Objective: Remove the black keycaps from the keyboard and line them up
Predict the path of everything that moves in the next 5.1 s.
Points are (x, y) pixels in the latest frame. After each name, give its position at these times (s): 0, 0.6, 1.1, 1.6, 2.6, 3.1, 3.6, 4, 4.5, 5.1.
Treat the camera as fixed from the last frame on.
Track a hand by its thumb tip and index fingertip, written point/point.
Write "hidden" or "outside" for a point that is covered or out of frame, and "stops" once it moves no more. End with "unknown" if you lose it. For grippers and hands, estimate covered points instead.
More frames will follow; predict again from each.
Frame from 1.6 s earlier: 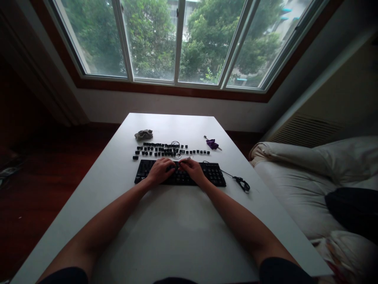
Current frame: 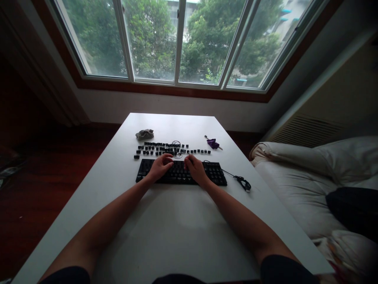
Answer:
wire keycap puller: (187, 159) (179, 162) hidden hidden (189, 156) (190, 162) (197, 160) (193, 163) (188, 165) (188, 172)
black keycap: (172, 159) (176, 161) (184, 153) stops
left hand: (173, 163)/(173, 157) (176, 166)/(177, 159) (176, 172)/(177, 171) (176, 172)/(177, 171) (180, 182)/(180, 171) stops
right hand: (186, 159)/(184, 163) (179, 168)/(177, 164) (185, 156)/(185, 152) (183, 155)/(184, 151) (187, 156)/(188, 157) (188, 163)/(188, 164) (196, 159)/(196, 161) (200, 159)/(201, 162) (197, 161)/(197, 163) (190, 158)/(190, 159)

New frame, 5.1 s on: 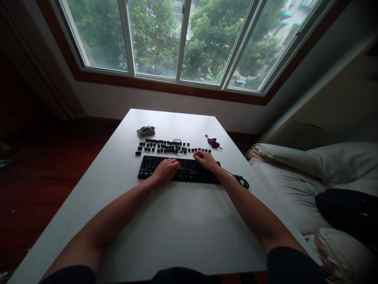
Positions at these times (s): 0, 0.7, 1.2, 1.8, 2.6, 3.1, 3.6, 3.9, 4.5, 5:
black keycap: hidden (191, 162) (188, 160) (191, 154) (189, 150) stops
right hand: (193, 157)/(194, 157) (190, 163)/(190, 161) (190, 162)/(189, 157) (191, 158)/(190, 152) (191, 154)/(188, 149) (189, 154)/(190, 151) (189, 155)/(189, 152) (190, 154)/(188, 152) (192, 158)/(192, 159) (193, 171)/(192, 170)

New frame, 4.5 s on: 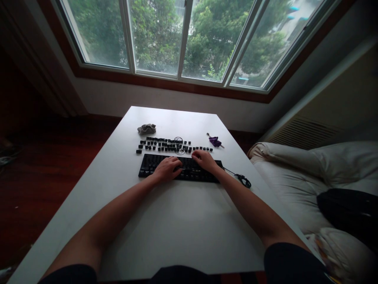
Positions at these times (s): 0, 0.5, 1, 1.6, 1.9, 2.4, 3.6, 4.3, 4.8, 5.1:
wire keycap puller: (196, 170) (192, 168) (191, 164) (190, 163) (192, 160) (203, 154) (195, 153) (203, 151) (202, 156) (200, 157)
right hand: (193, 157)/(193, 157) (194, 170)/(193, 169) (196, 164)/(196, 163) (194, 165)/(192, 161) (197, 161)/(194, 159) (201, 155)/(198, 154) (194, 156)/(193, 157) (201, 154)/(201, 150) (203, 153)/(203, 155) (200, 154)/(201, 153)

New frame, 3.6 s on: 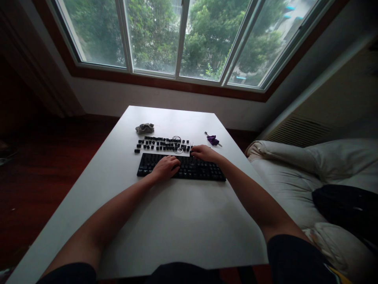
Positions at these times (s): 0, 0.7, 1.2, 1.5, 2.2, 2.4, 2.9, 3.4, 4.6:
wire keycap puller: (193, 151) (201, 150) (200, 154) (198, 155) (195, 157) (195, 157) (196, 160) (198, 161) (200, 163)
right hand: (192, 155)/(191, 155) (199, 152)/(199, 148) (201, 151)/(201, 153) (198, 152)/(199, 152) (194, 158)/(194, 155) (195, 158)/(194, 156) (195, 163)/(194, 161) (199, 159)/(198, 161) (203, 158)/(200, 161)

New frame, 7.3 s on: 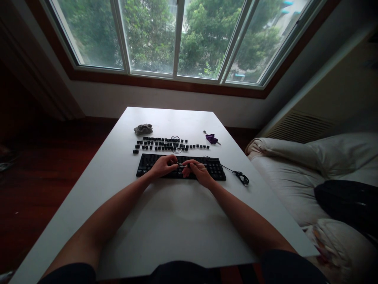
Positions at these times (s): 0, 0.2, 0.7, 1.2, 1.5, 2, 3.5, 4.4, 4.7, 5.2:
wire keycap puller: (184, 165) (185, 165) (183, 162) (179, 161) stops
right hand: (190, 164)/(184, 164) (193, 161)/(186, 163) (186, 166)/(184, 163) (179, 165)/(177, 161) (178, 165)/(178, 160) (178, 164)/(179, 160) (179, 166)/(179, 165) (179, 166)/(179, 161) (180, 164)/(181, 163) (178, 166)/(177, 160)

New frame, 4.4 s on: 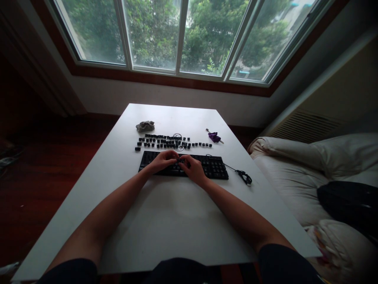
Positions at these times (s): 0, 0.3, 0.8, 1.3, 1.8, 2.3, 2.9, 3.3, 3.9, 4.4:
wire keycap puller: (181, 159) (183, 159) (182, 160) (191, 155) hidden hidden (207, 150) (209, 151) (213, 152) (216, 152)
black keycap: (178, 158) (179, 156) (179, 159) (188, 153) (193, 147) stops
left hand: (178, 161)/(179, 158) (178, 162)/(181, 157) (179, 161)/(177, 158) (178, 160)/(178, 162) (178, 161)/(178, 163) (179, 161)/(179, 163) (182, 169)/(184, 164) (183, 175)/(186, 164) stops
right hand: (181, 164)/(181, 159) (182, 162)/(183, 161) (180, 164)/(179, 158) (188, 155)/(186, 151) (196, 149)/(195, 146) (195, 149)/(195, 145) (207, 142)/(201, 147) (207, 150)/(204, 149) (213, 146)/(211, 148) (206, 148)/(201, 148)

